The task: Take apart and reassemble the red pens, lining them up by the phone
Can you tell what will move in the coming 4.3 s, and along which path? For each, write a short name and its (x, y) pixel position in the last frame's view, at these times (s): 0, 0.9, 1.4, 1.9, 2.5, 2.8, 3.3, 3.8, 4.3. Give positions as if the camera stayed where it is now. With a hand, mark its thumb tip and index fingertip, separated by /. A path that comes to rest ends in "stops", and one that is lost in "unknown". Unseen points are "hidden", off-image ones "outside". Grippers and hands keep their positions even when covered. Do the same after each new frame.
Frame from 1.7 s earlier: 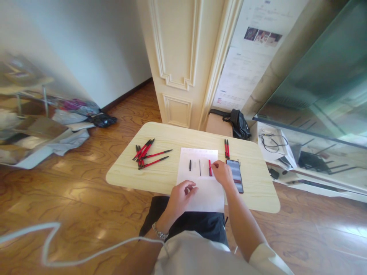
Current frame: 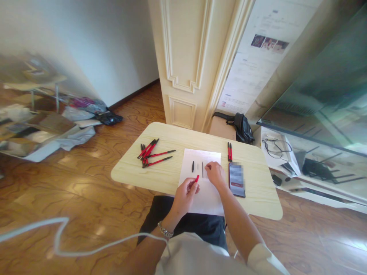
right hand: (207, 166)/(206, 167) (203, 175)/(201, 173) (207, 169)/(205, 168) (203, 165)/(204, 168) (212, 161)/(210, 159) (211, 163)/(209, 162) (201, 173)/(199, 173) (200, 177)/(200, 178) (198, 165)/(199, 166)

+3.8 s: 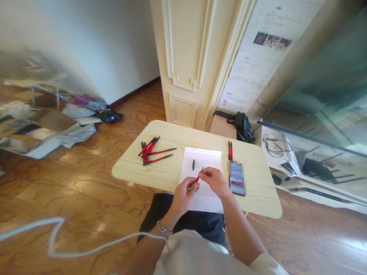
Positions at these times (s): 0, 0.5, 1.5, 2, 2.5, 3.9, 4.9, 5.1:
black pen grip tip: (193, 165) (193, 165) (193, 165) (193, 165) (193, 165) (203, 158) (199, 171) (200, 173)
right hand: (200, 175)/(200, 176) (199, 163)/(200, 164) (208, 159)/(206, 158) (208, 159)/(206, 158) (204, 163)/(202, 163) (206, 155)/(206, 154) (201, 167)/(201, 165) (202, 168)/(202, 167)

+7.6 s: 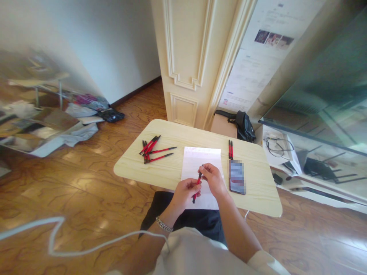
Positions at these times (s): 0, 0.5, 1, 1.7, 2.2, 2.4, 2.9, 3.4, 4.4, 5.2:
red pen with black clicker: (197, 186) (197, 186) (198, 186) (196, 182) (197, 182) (198, 180) (202, 174) (221, 169) (228, 167) (224, 157)
black pen grip tip: (200, 175) (202, 175) (202, 172) (200, 176) (201, 176) (199, 168) (192, 178) (213, 176) (220, 174) (214, 153)
left hand: (202, 186)/(201, 184) (201, 185)/(201, 185) (201, 184)/(202, 185) (200, 185)/(198, 186) (202, 185)/(201, 186) (201, 180)/(201, 179) (203, 177)/(202, 171) (199, 178)/(197, 173) (198, 168)/(198, 165) (206, 166)/(208, 159)
right hand: (201, 167)/(200, 168) (203, 166)/(200, 172) (205, 166)/(199, 168) (202, 168)/(199, 169) (204, 166)/(199, 169) (205, 167)/(199, 166) (219, 164)/(215, 166) (233, 156)/(228, 161) (236, 153)/(231, 157) (220, 151)/(217, 153)

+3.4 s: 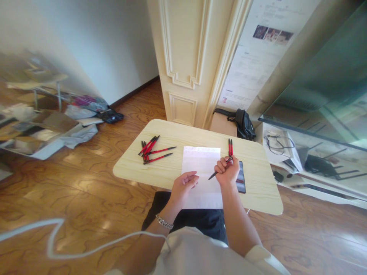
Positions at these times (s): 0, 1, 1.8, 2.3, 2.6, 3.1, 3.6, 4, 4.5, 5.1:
red pen with black clicker: (221, 168) (228, 166) (224, 155) (222, 156) (222, 156) (229, 154) (230, 159) (230, 157) (211, 173) (240, 147)
black pen grip tip: (213, 176) (220, 173) (214, 152) (212, 154) (212, 153) (220, 158) (220, 168) (218, 162) (205, 161) (240, 140)
left hand: (199, 178)/(197, 173) (197, 168)/(198, 164) (205, 165)/(207, 158) (206, 165)/(207, 158) (206, 165)/(208, 158) (205, 165)/(207, 158) (205, 166)/(207, 160) (215, 175)/(216, 173) (211, 169)/(210, 171) (212, 172)/(211, 168)
right hand: (233, 155)/(228, 160) (236, 151)/(231, 156) (220, 150)/(217, 152) (213, 154)/(213, 155) (214, 154)/(214, 155) (226, 150)/(223, 152) (241, 150)/(232, 160) (243, 151)/(239, 149) (215, 177)/(213, 177) (240, 149)/(240, 149)

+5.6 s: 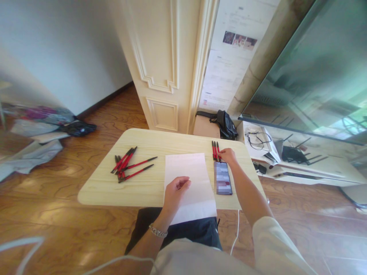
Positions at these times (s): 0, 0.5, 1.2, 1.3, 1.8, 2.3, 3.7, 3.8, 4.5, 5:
red pen with black clicker: (136, 173) (136, 173) (136, 173) (136, 173) (136, 173) (138, 172) (180, 176) (181, 176) (179, 182) (180, 183)
black pen grip tip: (149, 167) (149, 167) (149, 167) (149, 167) (149, 167) (148, 168) (181, 170) stops
left hand: (190, 182)/(189, 179) (191, 184)/(190, 181) (190, 185)/(189, 183) (190, 185)/(189, 183) (176, 184)/(177, 181) (138, 173)/(139, 175) (182, 177)/(181, 176) (183, 178)/(182, 178) (177, 186)/(175, 189) (175, 191)/(174, 194)
right hand: (218, 153)/(220, 154) (217, 153)/(219, 154) (217, 153)/(219, 153) (216, 153)/(218, 153) (217, 151)/(219, 152) (191, 180)/(192, 175) (192, 178)/(191, 173) (193, 178)/(191, 172) (195, 175)/(193, 171) (177, 173)/(186, 174)

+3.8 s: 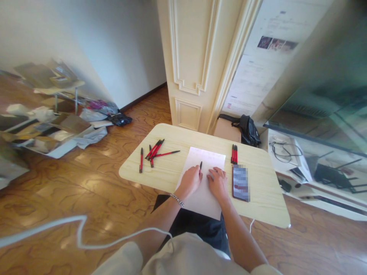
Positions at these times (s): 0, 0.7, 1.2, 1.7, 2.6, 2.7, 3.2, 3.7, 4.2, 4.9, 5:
red pen with black clicker: (200, 171) (198, 176) (199, 177) (196, 179) (198, 182) (199, 182) (199, 183) stops
black pen grip tip: (201, 166) (200, 166) (201, 166) (200, 165) (201, 169) (202, 169) (201, 172) (202, 173) (202, 174) (203, 170) (203, 169)
left hand: (201, 173)/(200, 173) (196, 179)/(194, 182) (194, 182)/(193, 186) (198, 176)/(202, 180) (202, 178)/(204, 184) (203, 179)/(204, 181) stops
right hand: (211, 175)/(210, 170) (213, 173)/(211, 169) (197, 168)/(204, 171) (201, 170)/(197, 172) (207, 164)/(198, 165) (206, 165)/(202, 166) stops

